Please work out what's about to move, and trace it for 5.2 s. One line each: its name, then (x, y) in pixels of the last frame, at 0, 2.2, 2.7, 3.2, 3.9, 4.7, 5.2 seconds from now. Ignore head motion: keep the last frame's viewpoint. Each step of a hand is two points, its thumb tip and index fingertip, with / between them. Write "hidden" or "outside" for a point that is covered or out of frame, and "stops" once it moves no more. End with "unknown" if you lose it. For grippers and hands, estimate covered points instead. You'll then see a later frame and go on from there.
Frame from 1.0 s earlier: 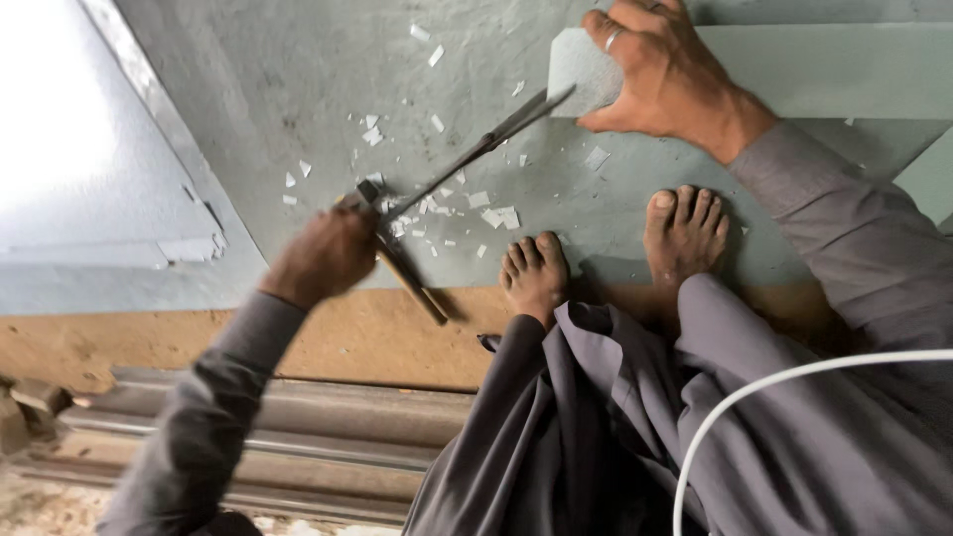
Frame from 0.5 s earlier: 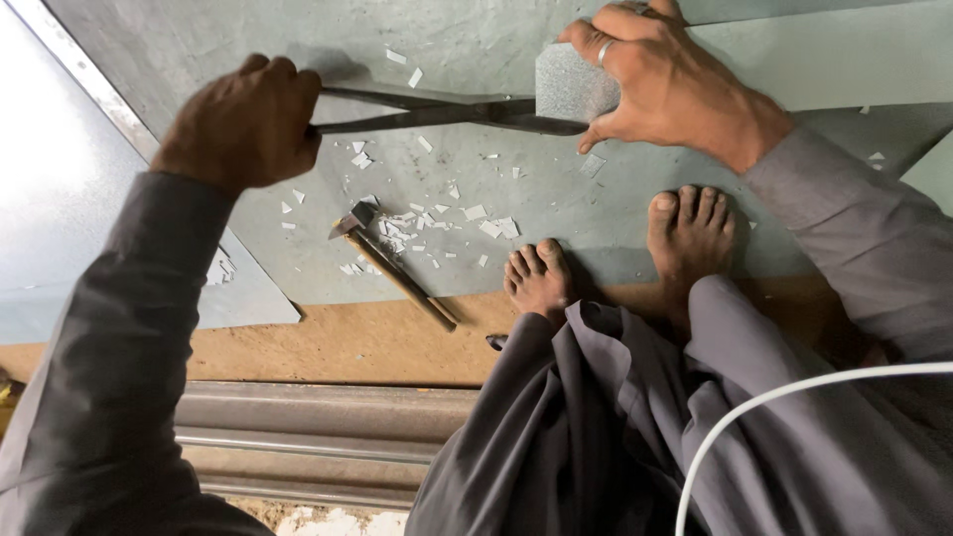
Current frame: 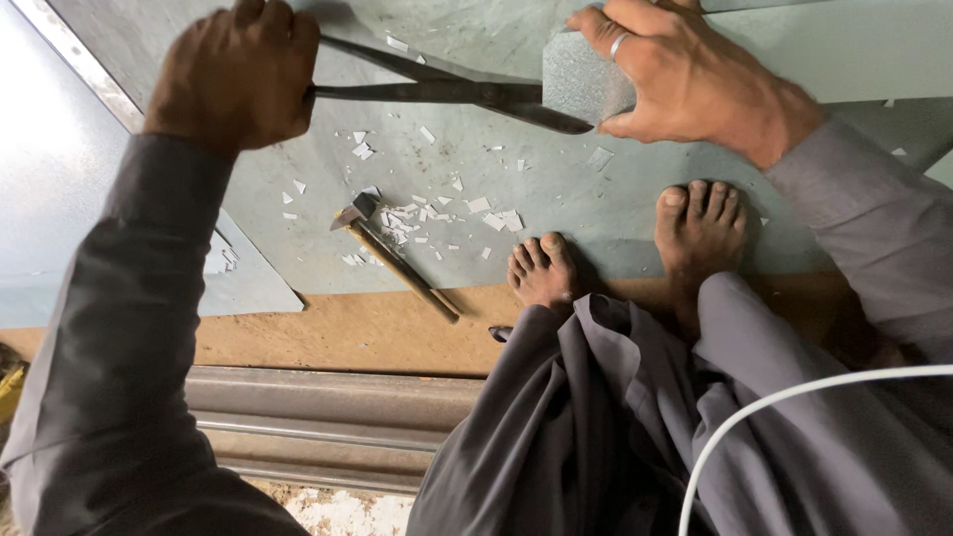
large dark metal shears: (469, 92) hidden (422, 192) (476, 207) stops
long sheet metal strip: (797, 54) (755, 31) (786, 158) (719, 301) (693, 357) (555, 461) (110, 332)
right hand: (602, 123)/(579, 24) (596, 120)/(578, 35) (609, 126)/(584, 32) (612, 230)/(566, 144) (612, 251)/(548, 171) (547, 282)/(485, 269) (615, 182)/(601, 120)

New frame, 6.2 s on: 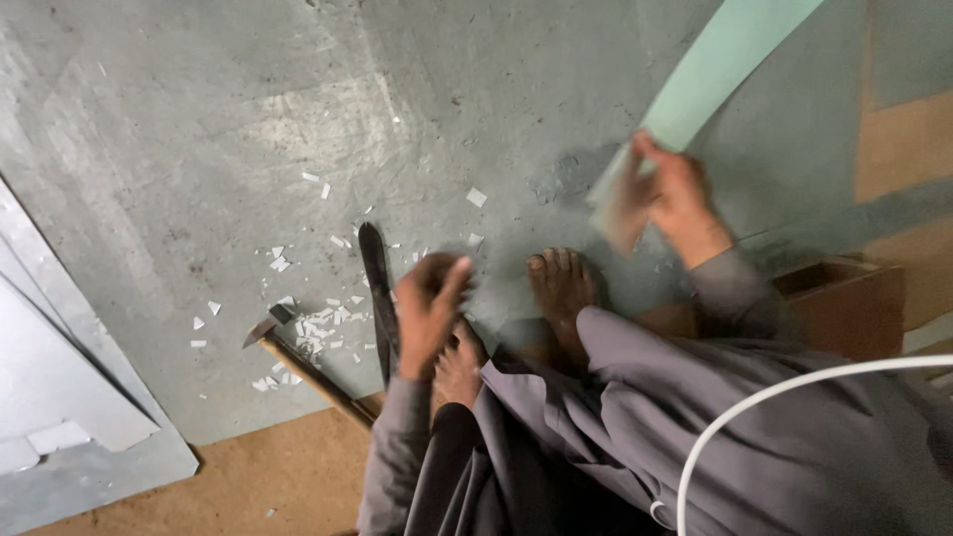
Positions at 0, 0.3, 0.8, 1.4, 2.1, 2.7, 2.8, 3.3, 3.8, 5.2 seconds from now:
long sheet metal strip: (707, 74) (640, 112) (621, 159) (607, 162) (607, 159) (588, 160) (583, 160) (587, 161) (572, 165) (553, 161)
left hand: (459, 268)/(458, 268) (487, 258)/(470, 248) (444, 256)/(438, 246) (445, 246)/(437, 227) (439, 251)/(424, 261) (441, 257)/(423, 247) (457, 269)/(418, 245) (472, 271)/(427, 245) (471, 272)/(423, 245) (467, 271)/(419, 237)
right hand: (646, 146)/(639, 145) (542, 242)/(545, 240) (578, 166)/(575, 172) (579, 166)/(572, 174) (537, 218)/(519, 171) (484, 262)/(435, 218) (484, 260)/(436, 216) (485, 253)/(441, 219) (489, 262)/(434, 212) (483, 255)/(436, 213)

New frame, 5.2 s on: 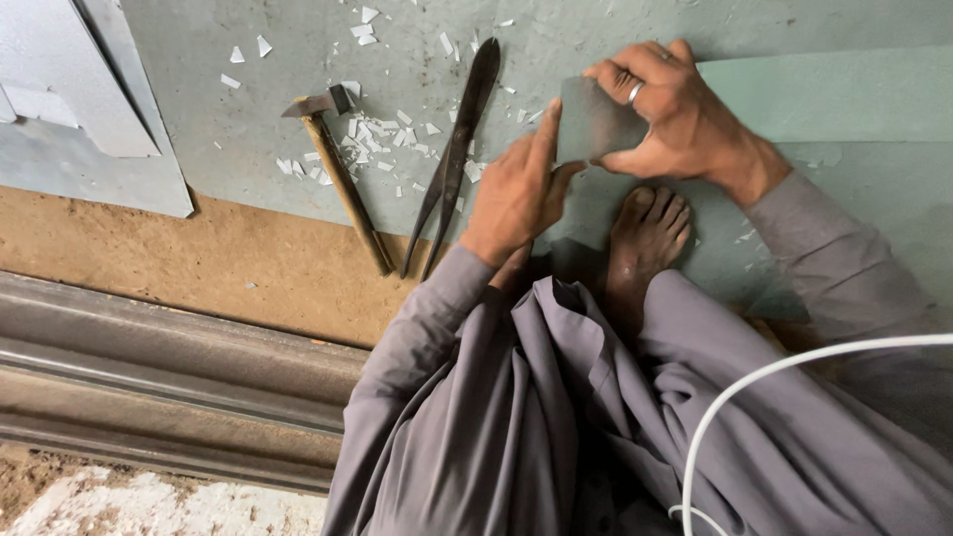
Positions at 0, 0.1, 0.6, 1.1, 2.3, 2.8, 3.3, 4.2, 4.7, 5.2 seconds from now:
large dark metal shears: (457, 144) (457, 144) (462, 136) (465, 157) (516, 132) stops
long sheet metal strip: (789, 98) (792, 97) (813, 91) (783, 97) (755, 105) (745, 110) (733, 114) (730, 120) (746, 120) (763, 118)
left hand: (579, 172)/(555, 101) (547, 185)/(529, 118) (426, 263)/(419, 243) (413, 290)/(438, 254) (443, 273)/(478, 242) (443, 262)/(458, 222) (438, 249)/(428, 230) (434, 247)/(429, 226) (439, 245)/(430, 231) (448, 245)/(434, 236)
right hand: (604, 161)/(589, 79) (610, 160)/(594, 75) (629, 171)/(623, 79) (615, 168)/(605, 95) (589, 157)/(583, 90) (588, 144)/(590, 92) (586, 150)/(584, 91) (586, 160)/(578, 100) (588, 164)/(578, 101) (586, 165)/(572, 93)

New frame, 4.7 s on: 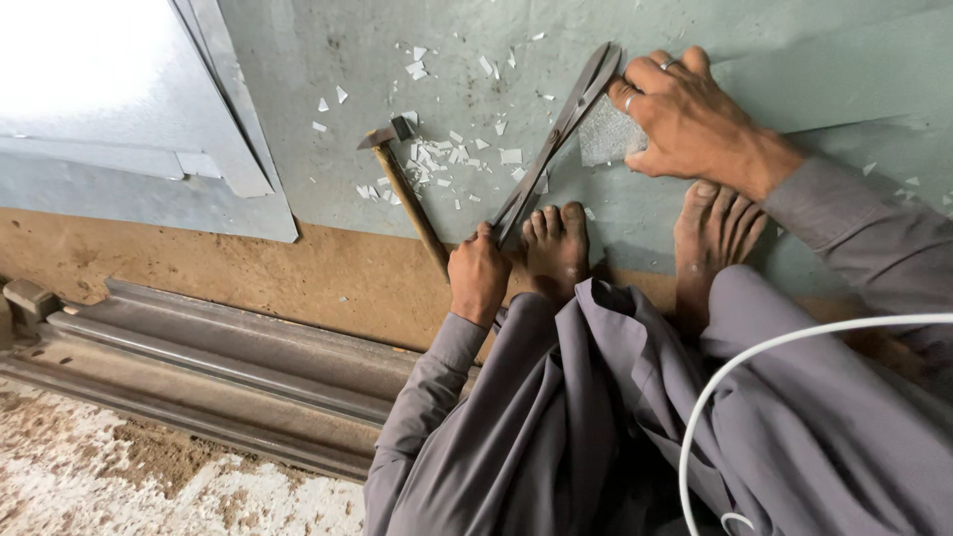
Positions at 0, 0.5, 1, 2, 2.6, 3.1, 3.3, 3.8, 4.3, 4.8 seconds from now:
large dark metal shears: (554, 137) (552, 134) (518, 156) (528, 124) (528, 124) (523, 148) (530, 139) (523, 124) (532, 111) (526, 146)
long sheet metal strip: (812, 85) (834, 79) (846, 75) (864, 74) (868, 82) (902, 66) (934, 66) (919, 67) (908, 67) (827, 52)
left hand: (498, 251)/(489, 238) (506, 251)/(493, 243) (541, 211)/(523, 185) (580, 143)/(586, 100) (578, 166)/(558, 124) (482, 278)/(477, 259) (493, 281)/(494, 273) (520, 253)/(514, 271) (528, 251)/(521, 272) (502, 272)/(496, 263)
right hand: (637, 157)/(619, 96) (636, 158)/(613, 89) (636, 143)/(624, 49) (640, 147)/(646, 39) (644, 139)/(672, 47) (691, 125)/(698, 48) (717, 111)/(729, 42) unknown

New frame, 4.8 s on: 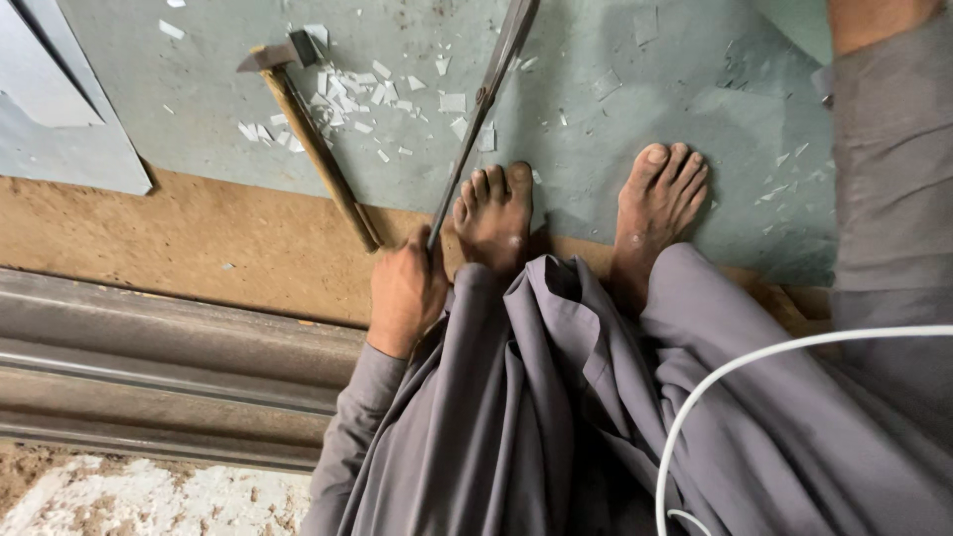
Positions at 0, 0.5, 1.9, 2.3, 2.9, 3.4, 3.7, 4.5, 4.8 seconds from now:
large dark metal shears: (485, 97) (487, 99) (541, 28) (538, 25) (537, 25) (509, 94) (490, 110) (467, 7) outside
long sheet metal strip: (797, 22) (785, 26) (860, 42) (859, 34) (858, 22) (859, 32) (854, 40) stops
left hand: (440, 244)/(431, 232) (458, 238)/(449, 251) (492, 197)/(472, 200) (487, 196)/(469, 196) (486, 183)/(467, 197) (462, 234)/(445, 221) (444, 255)/(435, 235) outside outside
right hand: (655, 155)/(662, 155) (663, 156)/(662, 151) (641, 25)/(659, 15) unknown

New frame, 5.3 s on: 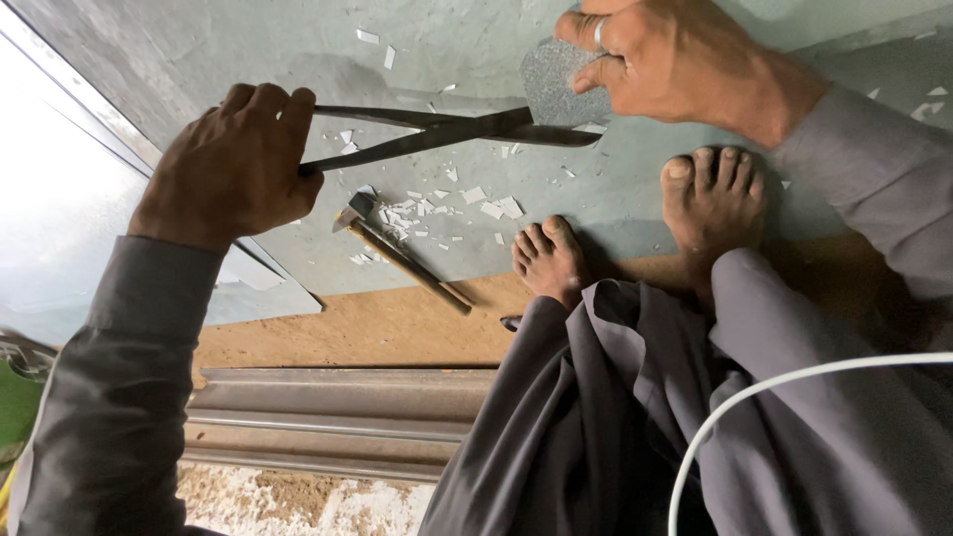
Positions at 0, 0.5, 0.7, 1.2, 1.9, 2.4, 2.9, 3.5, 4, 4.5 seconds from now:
large dark metal shears: (462, 128) (461, 119) (458, 110) (448, 128) (434, 315) stops
long sheet metal strip: (797, 27) (790, 26) (792, 23) (796, 22) (851, 81) (872, 111) outside outside (832, 43) (816, 36)
left hand: (309, 167)/(294, 103) (294, 101)/(278, 94) (268, 60)/(261, 65) (309, 152)/(299, 123) (521, 266)/(492, 249) (538, 219)/(547, 211) (496, 90)/(499, 40) (485, 119)/(477, 98) (510, 156)/(492, 150) (532, 184)/(493, 151)
right hand: (575, 74)/(572, 34) (573, 67)/(569, 29) (574, 71)/(570, 31) (574, 75)/(577, 39) (588, 143)/(575, 87) (617, 173)/(592, 136) (698, 158)/(702, 148) (688, 170)/(687, 168) (608, 179)/(570, 69) (571, 163)/(513, 89)

